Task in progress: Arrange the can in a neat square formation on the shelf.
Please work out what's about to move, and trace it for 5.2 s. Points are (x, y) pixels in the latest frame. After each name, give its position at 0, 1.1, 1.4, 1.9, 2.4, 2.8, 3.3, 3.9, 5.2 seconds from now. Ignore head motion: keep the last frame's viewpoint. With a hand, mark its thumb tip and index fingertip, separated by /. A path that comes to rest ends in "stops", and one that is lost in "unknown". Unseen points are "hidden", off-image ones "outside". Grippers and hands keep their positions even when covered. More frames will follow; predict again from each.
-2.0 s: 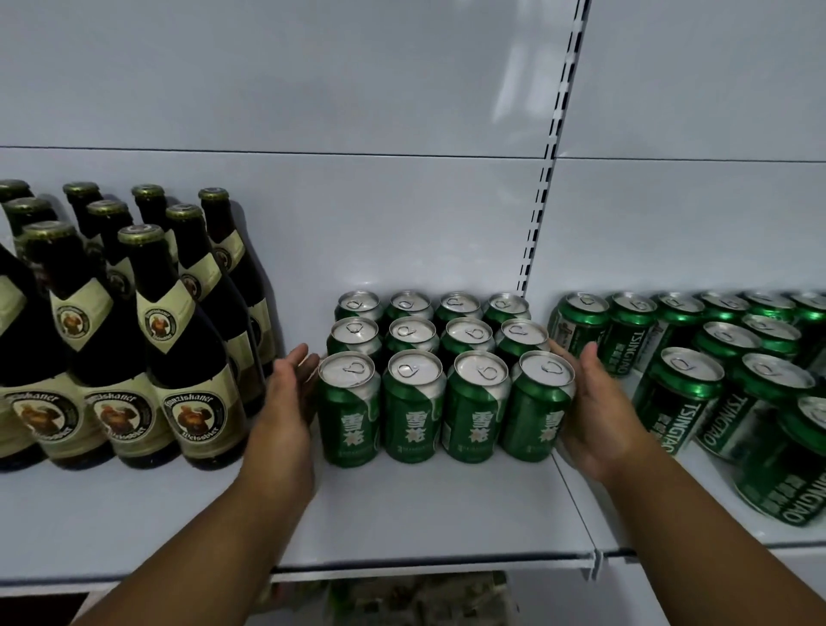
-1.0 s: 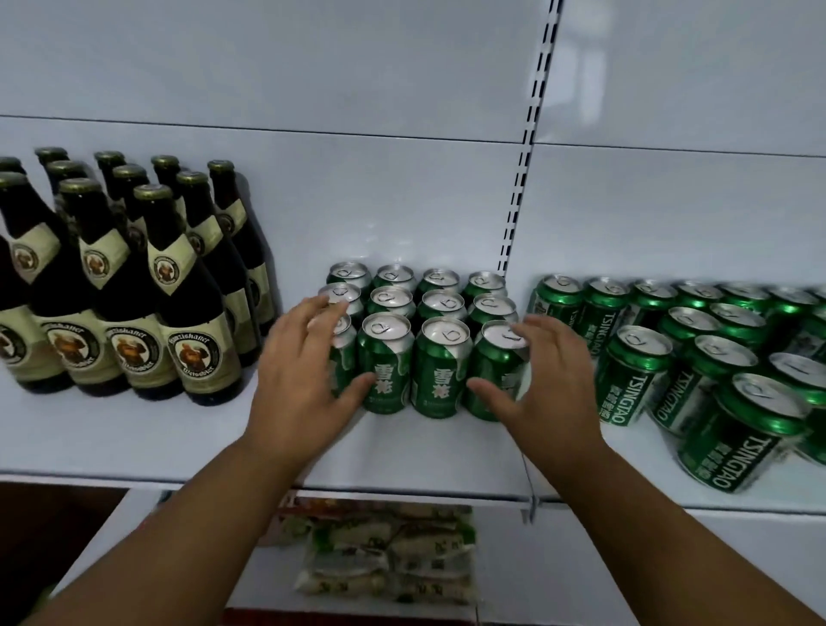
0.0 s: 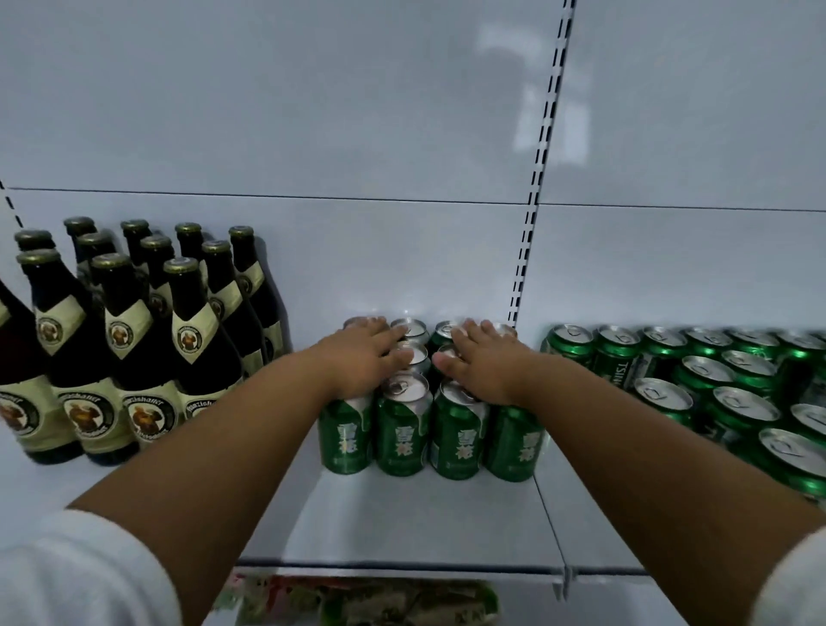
green Tsingtao can: (568, 347) (568, 347) (568, 347) (577, 371) (584, 384) (599, 398) (614, 381) hidden (617, 379)
green Tsingtao can: (661, 407) (661, 407) (661, 407) (661, 407) (661, 407) (661, 407) (679, 422) (653, 407) (645, 442)
left hand: (416, 354)/(404, 324) (554, 355)/(558, 327) (592, 343)/(583, 316) (583, 356)/(583, 330) (593, 374)/(599, 339) (619, 385)/(621, 350) (635, 379)/(637, 360) (657, 436)/(633, 412) (677, 474)/(669, 428)
right hand: (434, 356)/(452, 322) (607, 344)/(599, 334) (637, 341)/(622, 334) (639, 340)/(627, 328) (623, 348)/(620, 336) (648, 363)/(655, 356) (713, 416)/(678, 377) (719, 397)/(672, 362) (663, 349)/(671, 367)

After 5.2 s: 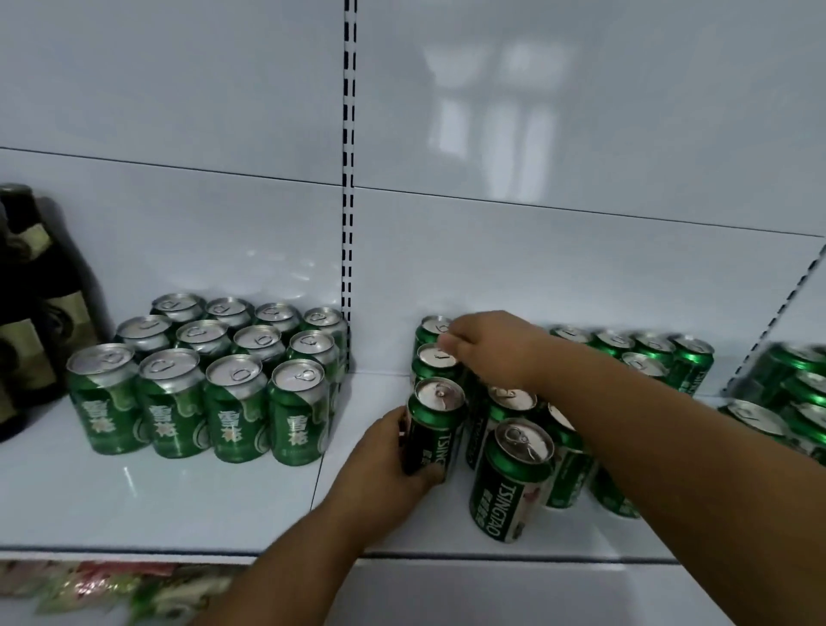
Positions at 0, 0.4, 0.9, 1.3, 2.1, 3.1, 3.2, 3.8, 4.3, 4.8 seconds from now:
left hand: (441, 460)/(437, 415) (392, 367)/(404, 356) (400, 363)/(413, 354) (407, 375)/(420, 361) (404, 377)/(411, 380) (433, 437)/(414, 397) (430, 427)/(411, 393) (468, 352)/(474, 339) (485, 347)/(500, 321) (478, 346)/(489, 320)
right hand: (438, 337)/(454, 356) (454, 334)/(442, 331) (437, 331)/(437, 332) (431, 329)/(436, 327) (436, 365)/(438, 347) (443, 381)/(442, 367) (465, 365)/(453, 353) (529, 351)/(517, 356) (526, 329)/(522, 332) (520, 332)/(507, 324)

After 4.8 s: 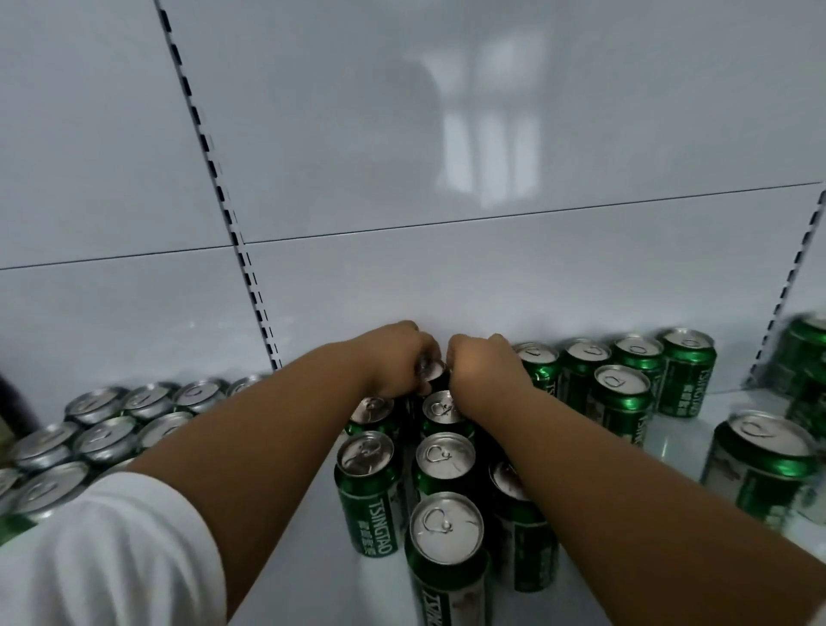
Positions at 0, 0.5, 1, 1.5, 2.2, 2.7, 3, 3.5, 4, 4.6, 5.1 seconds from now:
green Tsingtao can: (444, 419) (444, 419) (444, 419) (454, 414) (435, 391) (432, 410) (435, 413) hidden hidden hidden hidden
green Tsingtao can: (445, 474) (445, 474) (445, 474) (445, 474) (445, 474) (445, 474) (445, 474) (447, 470) (434, 453) (431, 470) (426, 487)
left hand: (426, 389)/(439, 355) (424, 385)/(441, 356) (422, 384)/(430, 360) (446, 426)/(454, 397) (448, 358)/(441, 346) (419, 411)/(453, 382) (416, 421)/(454, 393) (432, 485)/(471, 446) (410, 437)/(460, 401) (396, 446)/(459, 433) (429, 468)/(457, 434)
right hand: (468, 367)/(455, 359) (467, 373)/(451, 372) (439, 405)/(448, 397) (463, 423)/(460, 401) (447, 405)/(454, 366) (474, 403)/(458, 386) (485, 408)/(484, 419) (509, 442)/(480, 444) (457, 450)/(461, 420) (470, 467)/(466, 455) (473, 477)/(484, 441)

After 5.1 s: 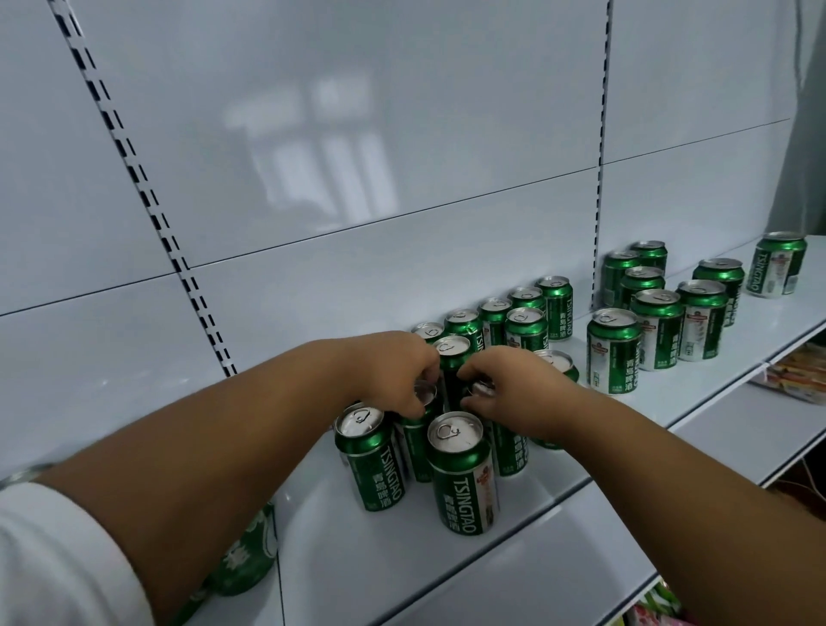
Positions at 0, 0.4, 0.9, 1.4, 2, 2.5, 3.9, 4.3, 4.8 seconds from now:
green Tsingtao can: (418, 432) (414, 416) stops
green Tsingtao can: (506, 439) (506, 439) (506, 439) (506, 439) (506, 439) (506, 439) (506, 439) (506, 439) (492, 420)
left hand: (422, 409)/(432, 380) (423, 366)/(428, 354) (428, 337)/(426, 314) (430, 346)/(442, 323) (410, 326)/(428, 297) (425, 342)/(417, 329) (436, 364)/(447, 334) (443, 363)/(453, 333) (487, 408)/(483, 373)
right hand: (458, 400)/(455, 376) (476, 356)/(466, 356) (460, 325)/(445, 327) (460, 331)/(458, 337) (440, 339)/(444, 338) (448, 340)/(450, 350) (463, 361)/(463, 352) (475, 353)/(468, 346) (511, 378)/(500, 364)

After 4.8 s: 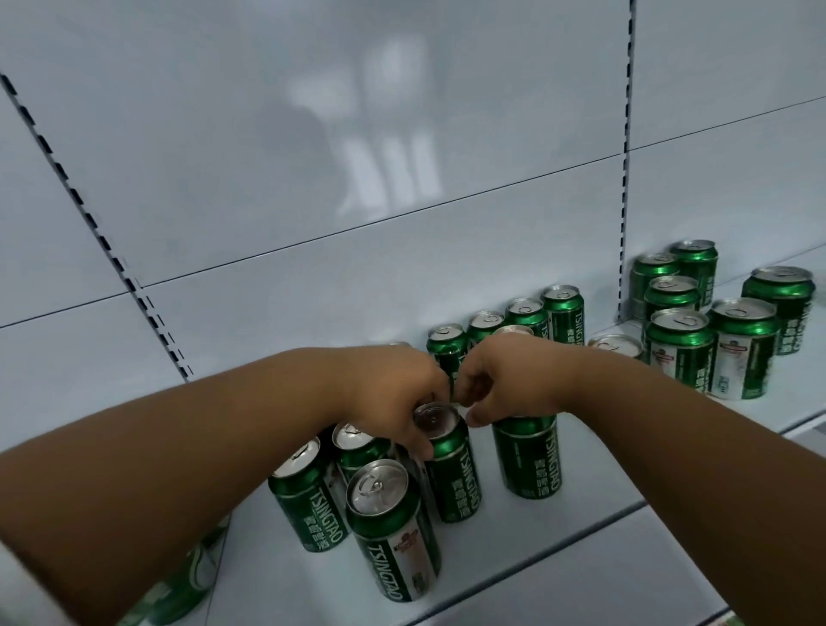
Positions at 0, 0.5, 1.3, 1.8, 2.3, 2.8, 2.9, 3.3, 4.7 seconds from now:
green Tsingtao can: (448, 463) (430, 445) stops
green Tsingtao can: (448, 355) (448, 355) (454, 366) (446, 366) (447, 365) (457, 369) (457, 369) hidden hidden
green Tsingtao can: (514, 336) (514, 336) (514, 336) (514, 336) (514, 336) (520, 353) (523, 355) (479, 363) (454, 365)
green Tsingtao can: (528, 448) (528, 448) (528, 448) (528, 448) (528, 448) (528, 448) (528, 448) (528, 448) (511, 434)
left hand: (431, 455)/(440, 409) (410, 436)/(423, 392) (454, 339)/(461, 326) (445, 344)/(442, 329) (462, 338)/(462, 321) (527, 355)/(527, 326) (524, 354)/(526, 326) (475, 355)/(484, 325) (503, 417)/(545, 383)
right hand: (465, 420)/(457, 400) (459, 402)/(455, 393) (488, 354)/(480, 364) (467, 362)/(463, 369) (511, 345)/(490, 358) (540, 360)/(525, 367) (542, 349)/(527, 359) (532, 341)/(499, 368) (524, 440)/(520, 409)

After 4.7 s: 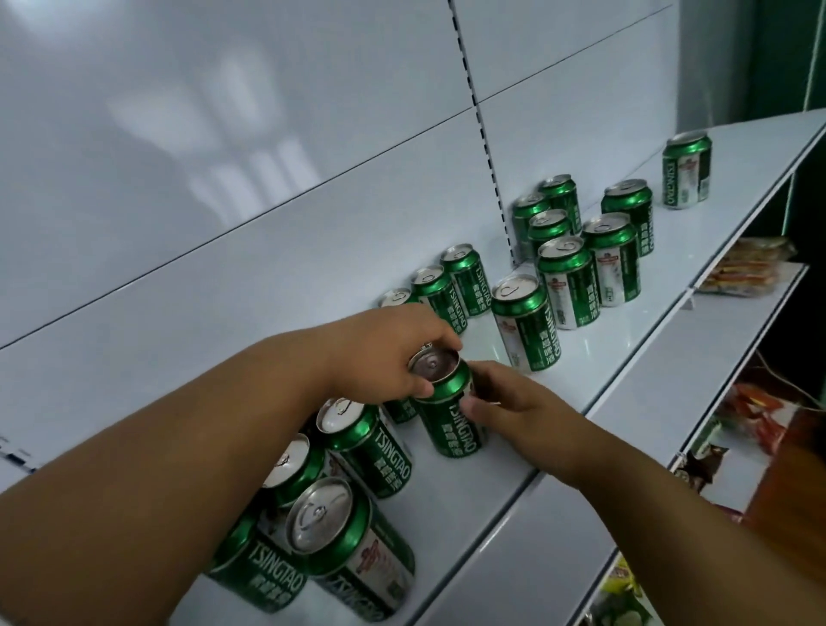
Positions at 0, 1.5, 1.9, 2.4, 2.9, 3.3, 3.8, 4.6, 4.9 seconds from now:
green Tsingtao can: (447, 403) (412, 405) stops
green Tsingtao can: (350, 547) (350, 547) (374, 532) (476, 390) (441, 344) (426, 347) stops
left hand: (433, 389)/(463, 342) (383, 455)/(392, 429) (372, 551)/(372, 475) (485, 365)/(478, 322) (441, 325)/(436, 295) (403, 279)/(404, 278) (397, 312)/(404, 285) (419, 331)/(428, 300) (421, 328)/(430, 304)
right hand: (459, 404)/(448, 375) (425, 461)/(433, 429) (369, 587)/(369, 499) (479, 410)/(482, 362) (435, 348)/(441, 307) (419, 351)/(427, 311) (428, 352)/(440, 305) (444, 356)/(438, 332) (490, 354)/(487, 357)

